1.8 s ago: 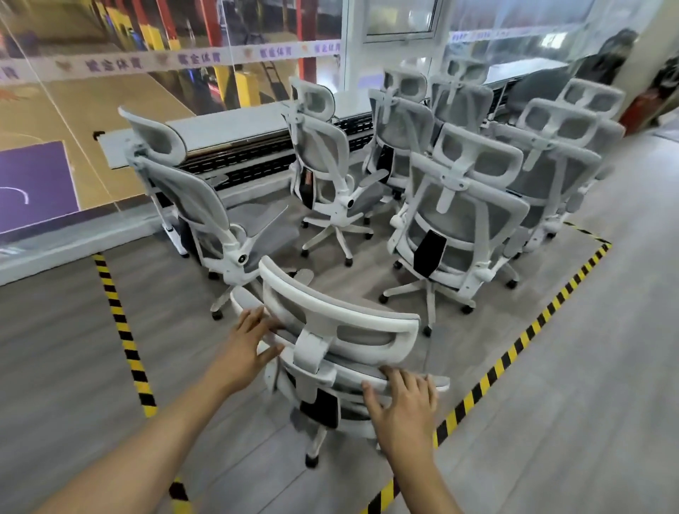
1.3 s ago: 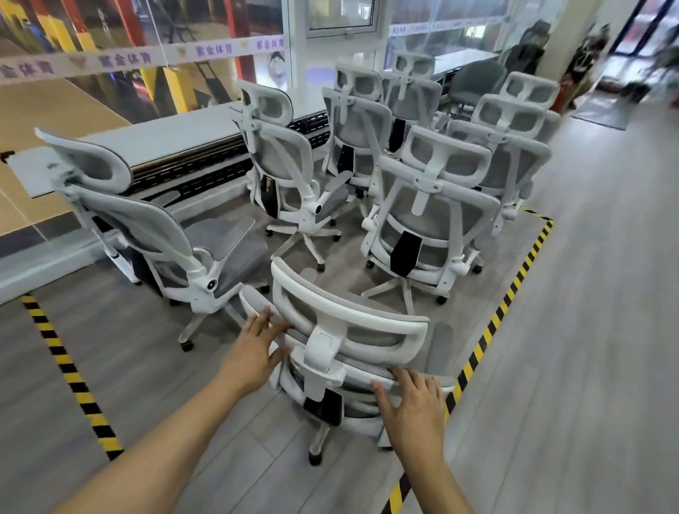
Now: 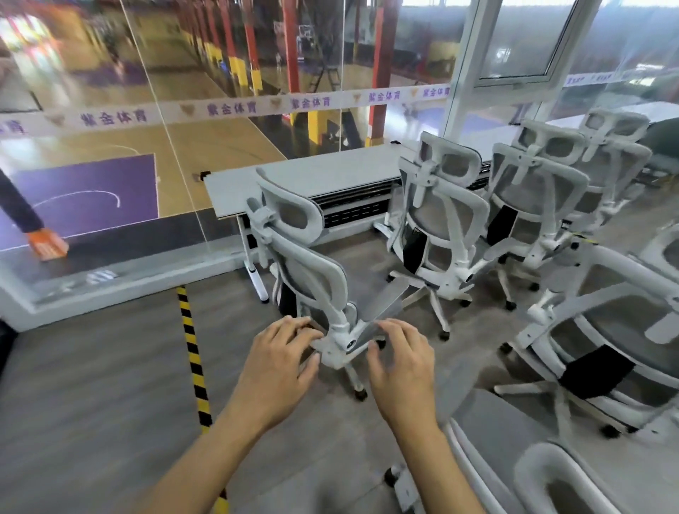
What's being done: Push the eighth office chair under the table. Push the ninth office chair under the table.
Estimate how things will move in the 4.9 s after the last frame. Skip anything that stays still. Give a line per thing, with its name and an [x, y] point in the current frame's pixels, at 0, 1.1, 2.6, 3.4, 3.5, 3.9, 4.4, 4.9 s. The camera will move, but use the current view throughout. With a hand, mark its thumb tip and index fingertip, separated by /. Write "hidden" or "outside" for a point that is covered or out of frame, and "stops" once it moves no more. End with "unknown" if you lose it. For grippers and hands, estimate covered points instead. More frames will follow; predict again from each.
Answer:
white office chair with grey mesh: [313, 281] [288, 261] [341, 266] [348, 234] [352, 230] [358, 229] [354, 222] [353, 220]
left hand: [316, 348]/[319, 329] [251, 212]/[255, 201] [309, 237]/[304, 243] [325, 219]/[316, 224] [330, 217]/[320, 221] [339, 215]/[330, 220] [332, 210]/[321, 215] [329, 212]/[323, 212]
right hand: [370, 342]/[372, 321] [292, 245]/[293, 236] [378, 235]/[385, 229] [381, 205]/[384, 202] [383, 201]/[385, 200] [387, 208]/[388, 204] [380, 202]/[380, 199] [385, 201]/[383, 194]

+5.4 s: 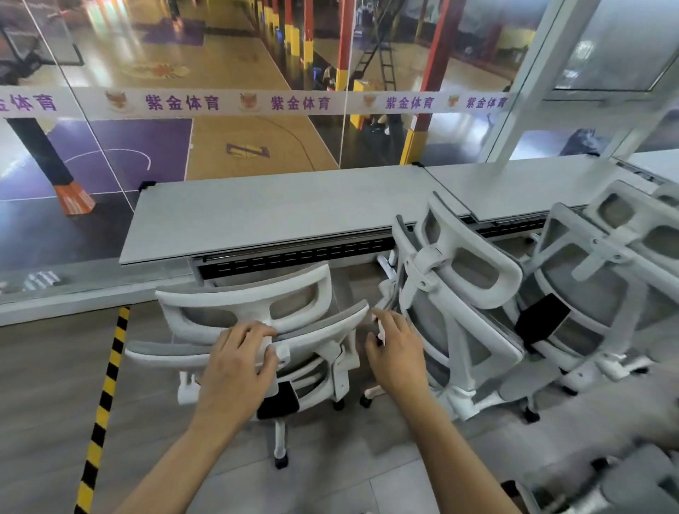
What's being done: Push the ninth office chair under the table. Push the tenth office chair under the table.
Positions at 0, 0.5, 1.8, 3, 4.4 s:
white office chair with grey mesh: [260, 355] [277, 342] [277, 342] [277, 342] [323, 309]
white office chair with grey mesh: [456, 318] [447, 321] [463, 355] [474, 300] [465, 300]
left hand: [277, 346]/[280, 334] [391, 301]/[397, 294] [448, 305]/[443, 288] [469, 294]/[469, 284] [353, 311]/[345, 305]
right hand: [374, 336]/[376, 313] [455, 319]/[458, 300] [562, 356]/[562, 331] [493, 293]/[484, 268] [451, 296]/[450, 283]

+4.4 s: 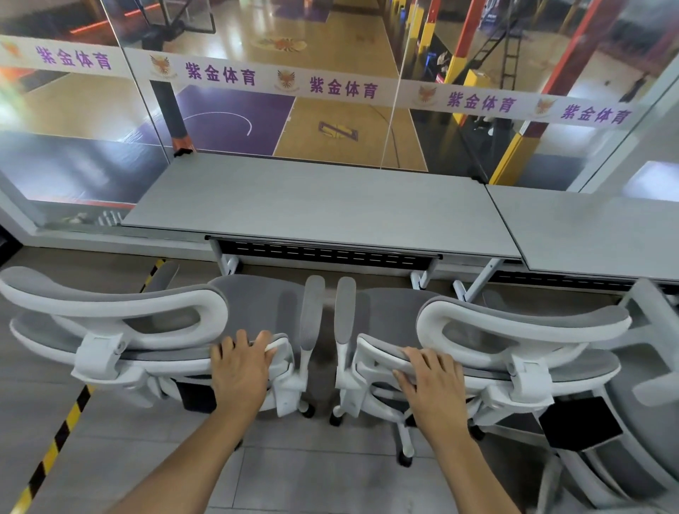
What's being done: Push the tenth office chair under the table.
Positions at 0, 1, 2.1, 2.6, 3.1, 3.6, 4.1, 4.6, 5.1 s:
white office chair with grey mesh: [175, 355] [149, 354] [142, 358] [144, 358] [139, 365] [137, 367] [138, 363] [136, 366] [290, 385]
white office chair with grey mesh: [467, 366] [467, 367] [475, 358] [477, 366] [471, 362] [470, 364] [468, 360] [464, 357] [424, 360]
left hand: [268, 353]/[262, 341] [256, 342]/[251, 329] [238, 348]/[231, 340] [241, 348]/[234, 339] [238, 348]/[232, 339] [237, 349]/[232, 342] [237, 347]/[231, 338] [255, 348]/[257, 333] [508, 398]/[519, 388]
right hand: [399, 374]/[406, 356] [396, 372]/[403, 355] [408, 369]/[423, 352] [405, 383]/[420, 367] [404, 379]/[420, 362] [404, 378]/[422, 362] [405, 368]/[422, 352] [412, 367]/[427, 346] [630, 450]/[643, 429]

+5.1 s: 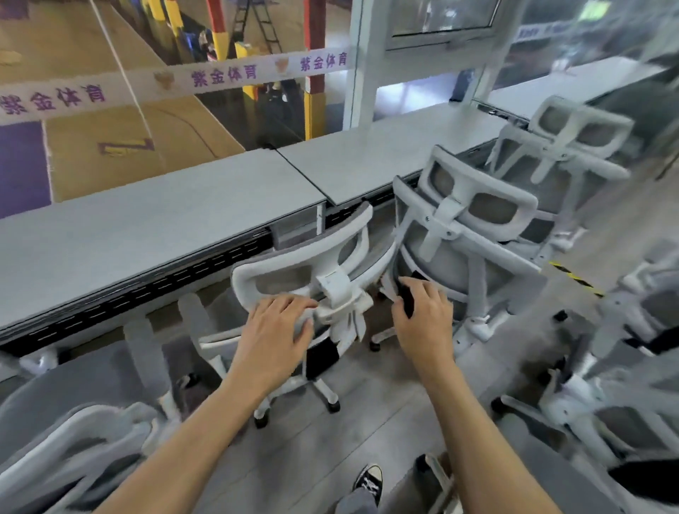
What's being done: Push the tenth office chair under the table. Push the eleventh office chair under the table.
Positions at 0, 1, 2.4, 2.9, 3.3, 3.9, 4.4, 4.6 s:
white office chair with grey mesh: [467, 260] [464, 250] [490, 238] [477, 227] [476, 227] [471, 218] stops
white office chair with grey mesh: [552, 180] [552, 180] [552, 180] [552, 180] [552, 180] [550, 181] [534, 199] [530, 204]
left hand: [308, 319]/[315, 306] [429, 209]/[429, 188] [504, 218]/[482, 216] [495, 208]/[476, 204] [507, 184]/[489, 189] [594, 119]/[585, 109] [574, 133]/[569, 128] [561, 143]/[558, 135]
right hand: [401, 300]/[403, 282] [506, 269]/[518, 246] [569, 191]/[561, 191] [549, 174]/[544, 178] [551, 171]/[544, 174] [601, 145]/[600, 135] [603, 163]/[603, 156] [611, 161]/[605, 161]

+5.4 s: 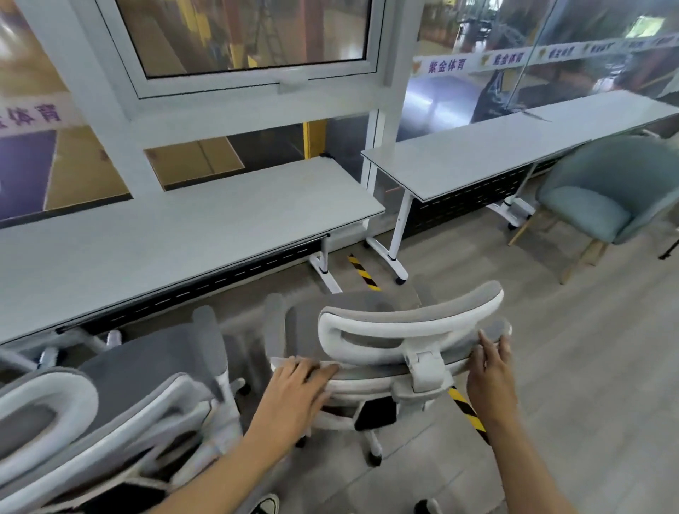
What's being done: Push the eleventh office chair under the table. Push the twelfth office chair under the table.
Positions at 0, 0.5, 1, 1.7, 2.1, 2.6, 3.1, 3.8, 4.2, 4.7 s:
white office chair with grey mesh: [111, 435] [111, 435] [111, 435] [111, 435] [45, 489] [39, 466] [34, 475] [36, 465] [41, 476] [29, 476]
white office chair with grey mesh: [382, 366] [403, 344] [390, 337] [358, 319] [355, 315] [355, 318] [351, 317] [359, 312] [354, 316] [352, 319]
left hand: [329, 395]/[334, 371] [359, 364]/[362, 342] [343, 357]/[341, 340] [266, 355]/[265, 332] [168, 421]/[152, 411] [159, 394]/[149, 385] [157, 404]/[148, 392] [160, 401]/[153, 385] [159, 401]/[152, 387] [141, 406]/[133, 391]
right hand: [475, 349]/[476, 333] [488, 308]/[482, 297] [464, 298]/[458, 289] [324, 314]/[319, 292] [262, 342]/[266, 327] [270, 349]/[274, 336] [269, 349]/[272, 334] [279, 348]/[277, 330] [271, 346]/[271, 327] [273, 348]/[273, 331]

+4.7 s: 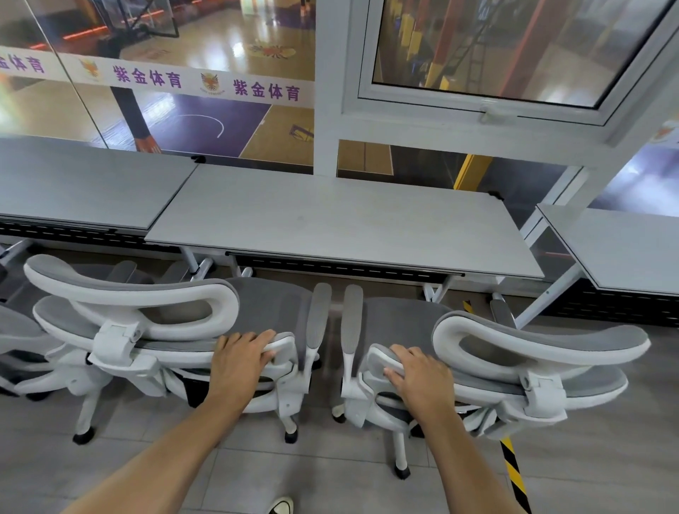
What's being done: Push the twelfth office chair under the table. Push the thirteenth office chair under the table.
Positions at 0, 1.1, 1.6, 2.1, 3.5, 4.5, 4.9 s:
white office chair with grey mesh: [27, 339] [27, 339] [27, 339] [27, 339] [27, 339] [27, 339] outside
white office chair with grey mesh: [186, 350] [177, 359] [179, 354] [178, 358] [206, 352] stops
white office chair with grey mesh: [477, 382] [472, 378] [474, 378] [475, 377] [428, 335] stops
left hand: [271, 348]/[270, 332] [263, 365]/[264, 348] [271, 350]/[272, 335] [273, 351]/[274, 337] [77, 337]/[85, 310] outside outside
right hand: [387, 363]/[392, 347] [384, 358]/[388, 340] [386, 361]/[390, 342] [387, 362]/[391, 344] [137, 293]/[131, 264] outside [7, 293]/[27, 282]

